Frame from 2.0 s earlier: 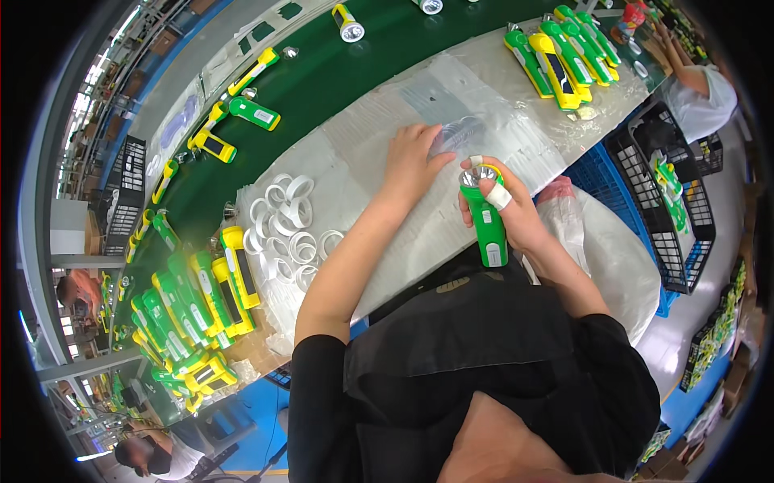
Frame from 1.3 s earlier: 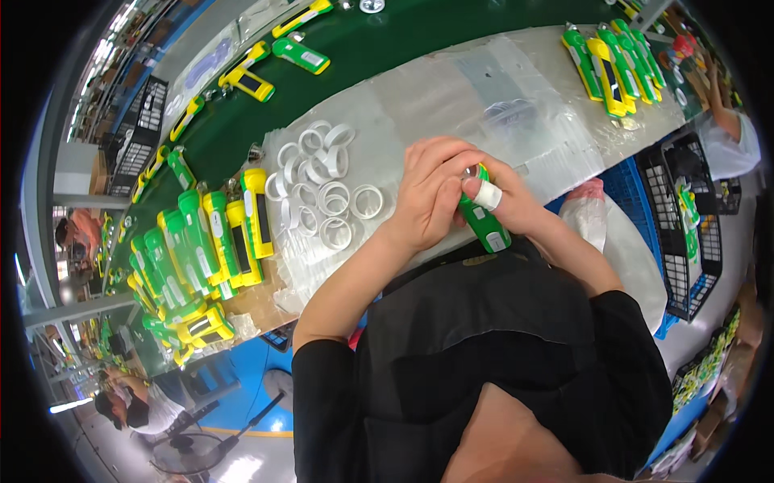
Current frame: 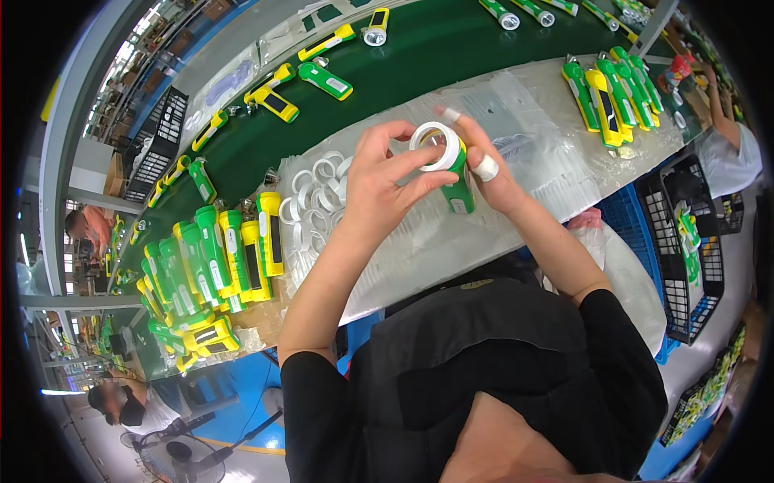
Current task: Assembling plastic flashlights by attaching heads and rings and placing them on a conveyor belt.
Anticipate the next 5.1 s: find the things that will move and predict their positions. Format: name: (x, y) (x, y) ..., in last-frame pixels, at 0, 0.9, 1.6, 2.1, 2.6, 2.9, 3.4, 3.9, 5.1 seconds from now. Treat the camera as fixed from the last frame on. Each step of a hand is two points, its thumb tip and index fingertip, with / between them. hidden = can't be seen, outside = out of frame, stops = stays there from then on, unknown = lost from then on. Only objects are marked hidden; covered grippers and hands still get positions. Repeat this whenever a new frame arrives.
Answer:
green and yellow flashlight: (455, 179) (469, 187) (468, 193) (470, 182) (450, 91) (446, 16) (479, 7) (479, 7) hidden
green and yellow flashlight: (327, 42) (327, 42) (327, 42) (327, 42) (327, 42) (327, 42) (361, 4) (473, 167) (512, 219)
white plastic ring: (434, 146) (483, 149) (479, 145) (490, 140) (494, 74) (494, 48) (493, 17) (493, 17) hidden
left hand: (447, 181)/(439, 148) (492, 181)/(483, 153) (492, 175)/(483, 147) (492, 177)/(480, 123) (461, 118)/(444, 81) (376, 39)/(355, 15) (363, 27)/(353, 6) (420, 94)/(434, 95) (479, 167)/(474, 136)
right hand: (455, 157)/(439, 117) (508, 157)/(488, 137) (493, 151)/(507, 123) (483, 153)/(486, 124) (462, 74)/(459, 71) (473, 15)/(478, 12) (411, 33)/(410, 31) (468, 148)/(443, 138) (515, 181)/(492, 170)

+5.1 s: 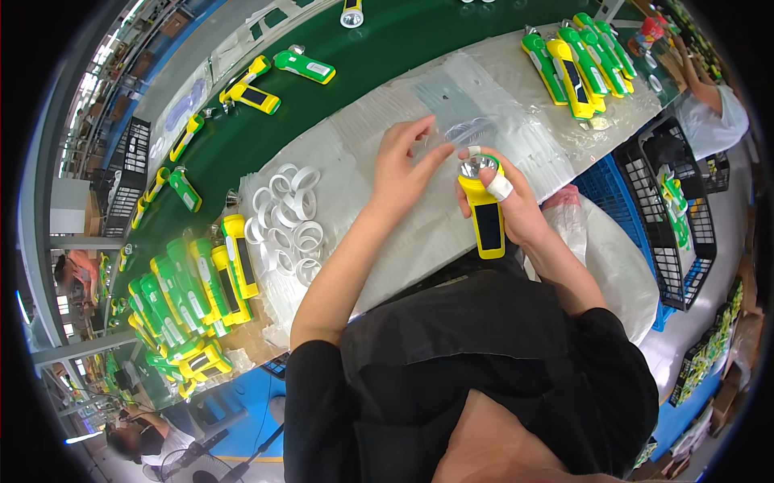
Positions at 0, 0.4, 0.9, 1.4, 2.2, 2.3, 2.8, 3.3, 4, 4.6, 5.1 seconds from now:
green and yellow flashlight: (484, 210) (442, 233) (402, 195) (404, 169) (400, 177) (400, 179) (414, 179) (416, 181) (406, 185) (406, 173) (382, 244)
white plastic ring: hidden hidden hidden (376, 178) (379, 140) (389, 141) (435, 132) (438, 122) (431, 121) (419, 113) (369, 205)
clear plastic lens: (426, 145) (419, 197) (392, 153) (403, 134) hidden hidden hidden hidden hidden hidden hidden
left hand: (447, 154)/(437, 123) (411, 206)/(418, 173) (320, 167)/(318, 146) (373, 177)/(371, 162) (396, 177)/(381, 142) (401, 180)/(390, 143) (444, 167)/(427, 136) (447, 155)/(433, 126) (439, 152)/(424, 123) (433, 150)/(416, 121) (391, 228)/(354, 200)
right hand: (484, 167)/(460, 157) (417, 199)/(403, 192) (387, 161)/(371, 150) (394, 142)/(384, 122) (394, 150)/(378, 112) (407, 150)/(390, 101) (466, 140)/(432, 123) (444, 132)/(448, 103) (418, 146)/(447, 108) (415, 121)/(441, 91) (398, 264)/(386, 241)

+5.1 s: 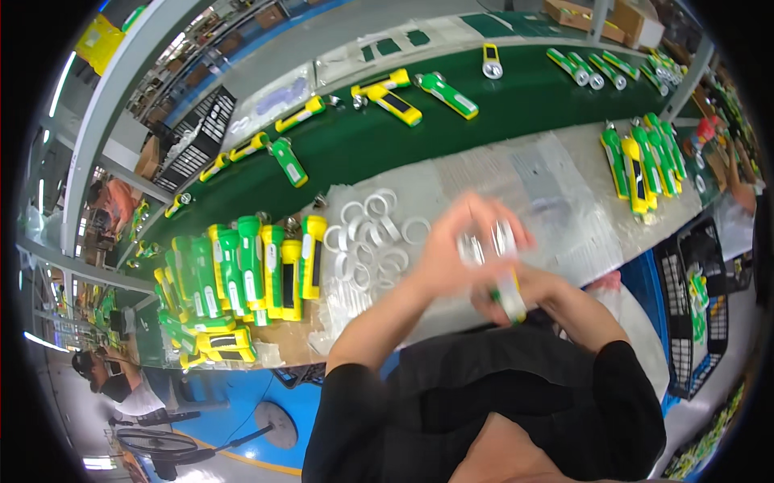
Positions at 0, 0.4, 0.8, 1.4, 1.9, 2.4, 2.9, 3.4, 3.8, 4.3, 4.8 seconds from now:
green and yellow flashlight: (502, 278) (349, 115) (344, 106) (372, 120) stops
green and yellow flashlight: (447, 95) (439, 86) (456, 88) (520, 197) (537, 302) (564, 283) (539, 288) (501, 288) (492, 236) (497, 234) (506, 240)
white plastic ring: (486, 245) (322, 109) (343, 119) (376, 136) stops
white plastic ring: (416, 231) (416, 231) (416, 231) (416, 231) (416, 231) (416, 231) (416, 231) (416, 231) (438, 218) (476, 197) (513, 202)
clear plastic lens: hidden hidden hidden hidden hidden hidden (517, 258) (494, 252) (488, 207) hidden hidden
left hand: (515, 266)/(493, 236) (340, 112)/(334, 109) (367, 129)/(355, 122) (460, 158)/(476, 168) (531, 270)/(540, 247) (531, 221)/(529, 193) (507, 268)/(521, 240) (480, 258)/(493, 229) (431, 224)/(433, 193) (480, 227)/(477, 201) (510, 237)/(511, 202)
right hand: (486, 303)/(475, 282) (444, 105)/(455, 92) (452, 101)/(457, 82) (496, 215)/(510, 168) (514, 261)/(500, 248) (558, 248)/(540, 237) (521, 262)/(503, 246) (491, 253)/(471, 242) (483, 213)/(473, 192) (477, 215)/(472, 186) (525, 221)/(522, 186)

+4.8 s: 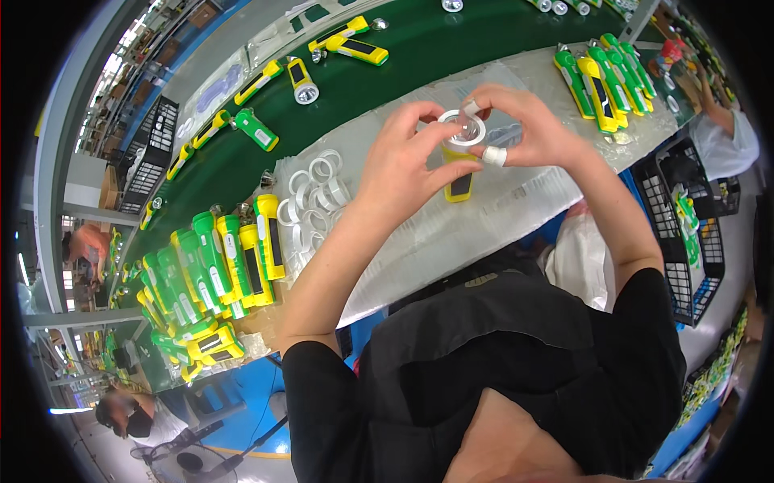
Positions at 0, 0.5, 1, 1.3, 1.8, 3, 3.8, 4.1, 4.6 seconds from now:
green and yellow flashlight: (458, 169) (461, 168) (462, 171) (454, 159) (439, 216) hidden hidden hidden hidden
green and yellow flashlight: (358, 50) (358, 50) (358, 50) (358, 50) (358, 50) (445, 102) (521, 213) (538, 204) (486, 214)
white plastic ring: (461, 128) (466, 130) (466, 132) (450, 118) (388, 190) hidden hidden hidden hidden
left hand: (467, 168)/(460, 130) (475, 159)/(466, 130) (477, 156)/(466, 129) (465, 148)/(447, 122) (421, 179)/(410, 147) (412, 104)/(416, 108) (508, 156)/(502, 130) (493, 151)/(486, 125) (453, 189)/(466, 160)
right hand: (481, 148)/(471, 111) (504, 129)/(478, 119) (468, 138)/(485, 110) (461, 132)/(463, 99) (448, 251)/(425, 236) (436, 125)/(438, 76) (523, 164)/(498, 155) (537, 170)/(511, 158) (464, 187)/(445, 176)

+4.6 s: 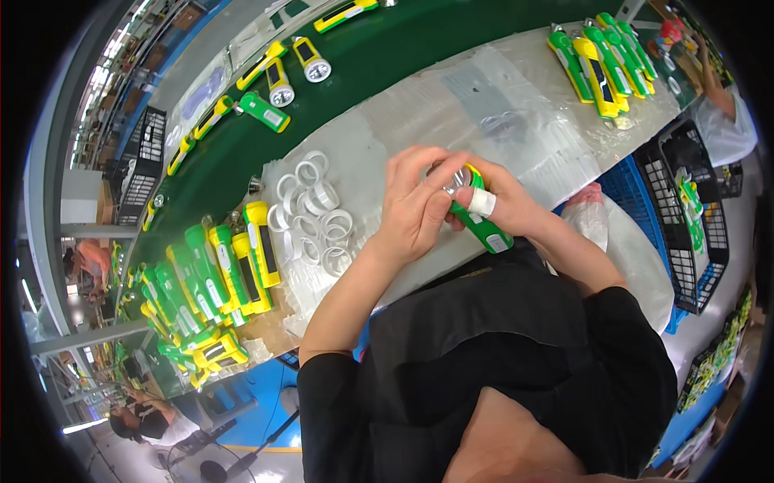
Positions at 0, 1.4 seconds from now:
green and yellow flashlight: (481, 217) (426, 160)
left hand: (445, 190)/(458, 156) (406, 150)/(397, 124)
right hand: (457, 187)/(437, 172) (407, 139)/(387, 111)

